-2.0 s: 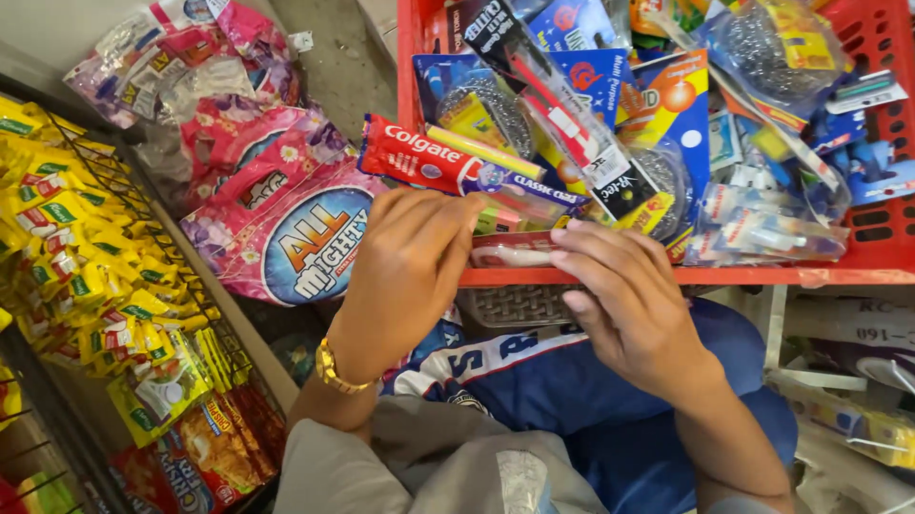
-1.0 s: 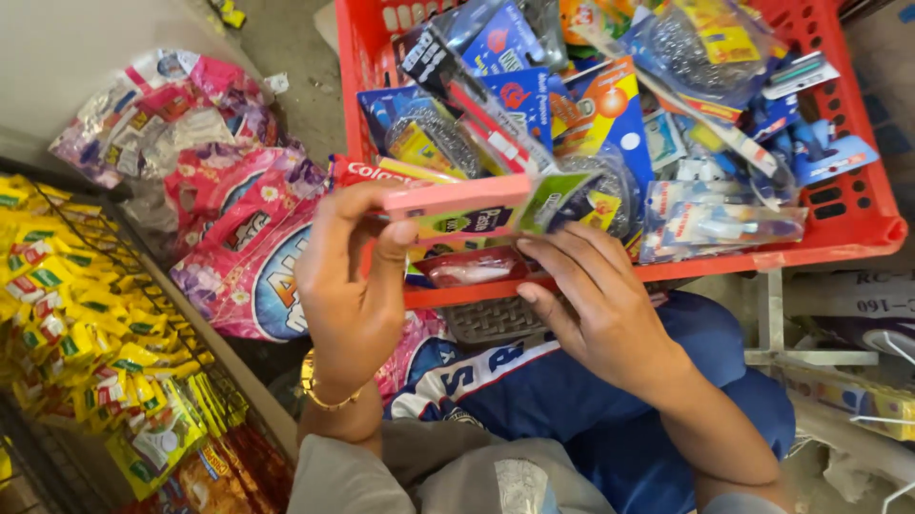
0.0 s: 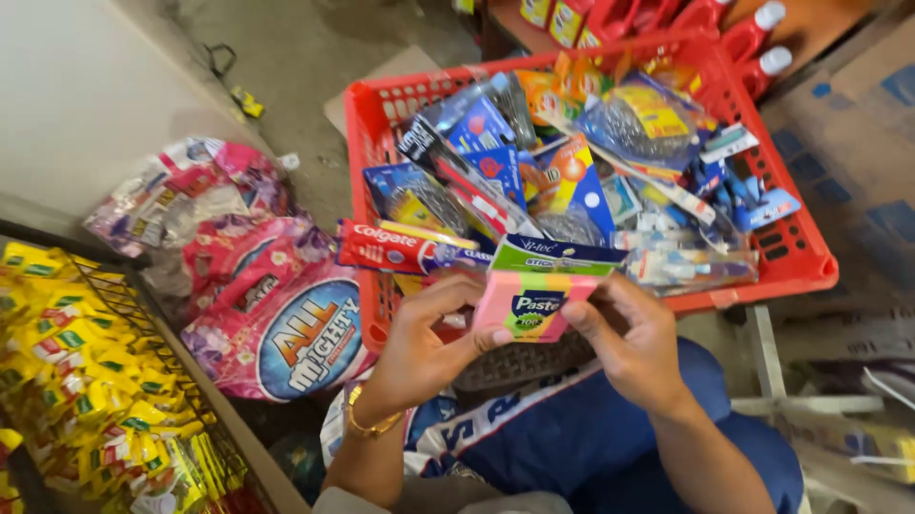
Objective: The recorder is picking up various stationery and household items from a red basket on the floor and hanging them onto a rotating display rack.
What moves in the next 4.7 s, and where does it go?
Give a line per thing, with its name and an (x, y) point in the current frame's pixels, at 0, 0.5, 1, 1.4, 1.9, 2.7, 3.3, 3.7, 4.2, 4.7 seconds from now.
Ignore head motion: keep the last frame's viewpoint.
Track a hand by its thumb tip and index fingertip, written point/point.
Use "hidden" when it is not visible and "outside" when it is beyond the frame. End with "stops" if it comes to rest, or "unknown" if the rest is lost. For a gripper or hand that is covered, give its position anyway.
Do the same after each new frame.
multicolor Paste sticky notes pack: (540, 290) (522, 295) (599, 253) (721, 234) (730, 281) (816, 310) outside outside hidden hidden
left hand: (508, 339)/(496, 311) (495, 308)/(492, 287) (566, 259)/(563, 233) (695, 196)/(674, 206) (736, 260)/(686, 258) (829, 291)/(802, 281) outside unknown
right hand: (569, 308)/(563, 289) (561, 307)/(558, 284) (632, 304)/(677, 220) (737, 293)/(791, 236) (777, 292)/(758, 259) (867, 315)/(848, 285) outside unknown

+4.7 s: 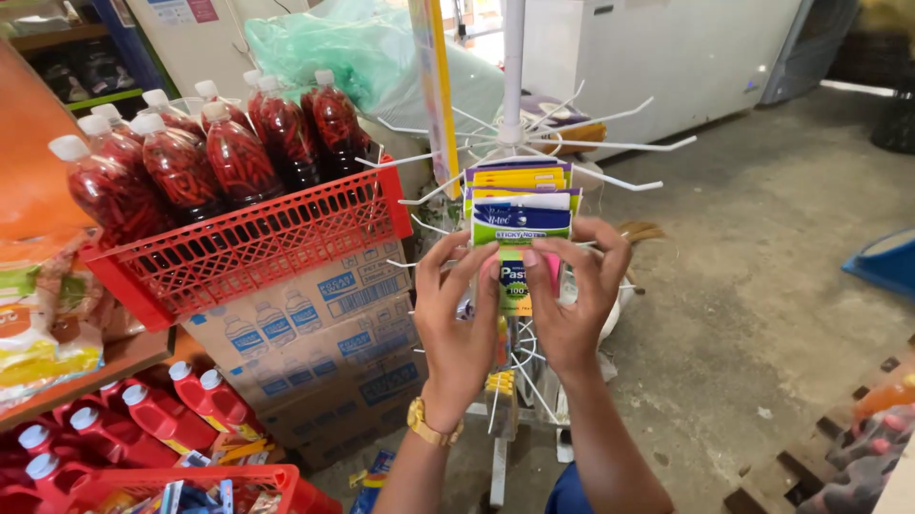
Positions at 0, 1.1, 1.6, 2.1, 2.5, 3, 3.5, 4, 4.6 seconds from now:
left hand: (491, 270)/(488, 243) (498, 263)/(487, 234) (464, 317)/(443, 301) outside outside outside outside outside outside
right hand: (532, 253)/(546, 244) (538, 260)/(563, 228) unknown

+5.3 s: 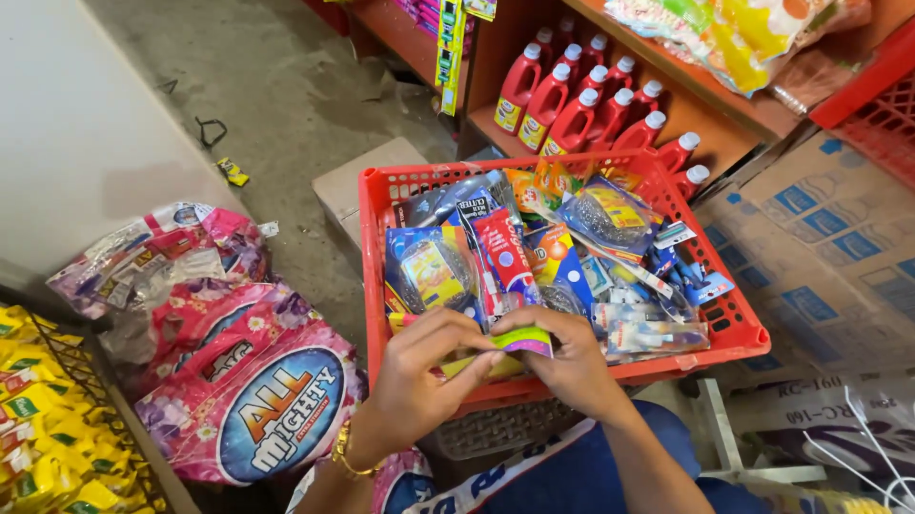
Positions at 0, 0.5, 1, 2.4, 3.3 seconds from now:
yellow sticky notes pack: (508, 350) (491, 366) (527, 433) outside outside
left hand: (492, 360)/(484, 344) (488, 380)/(472, 373) (523, 439)/(520, 421) outside outside
right hand: (513, 345)/(503, 327) (498, 366)/(487, 345) (555, 419)/(550, 397) outside unknown

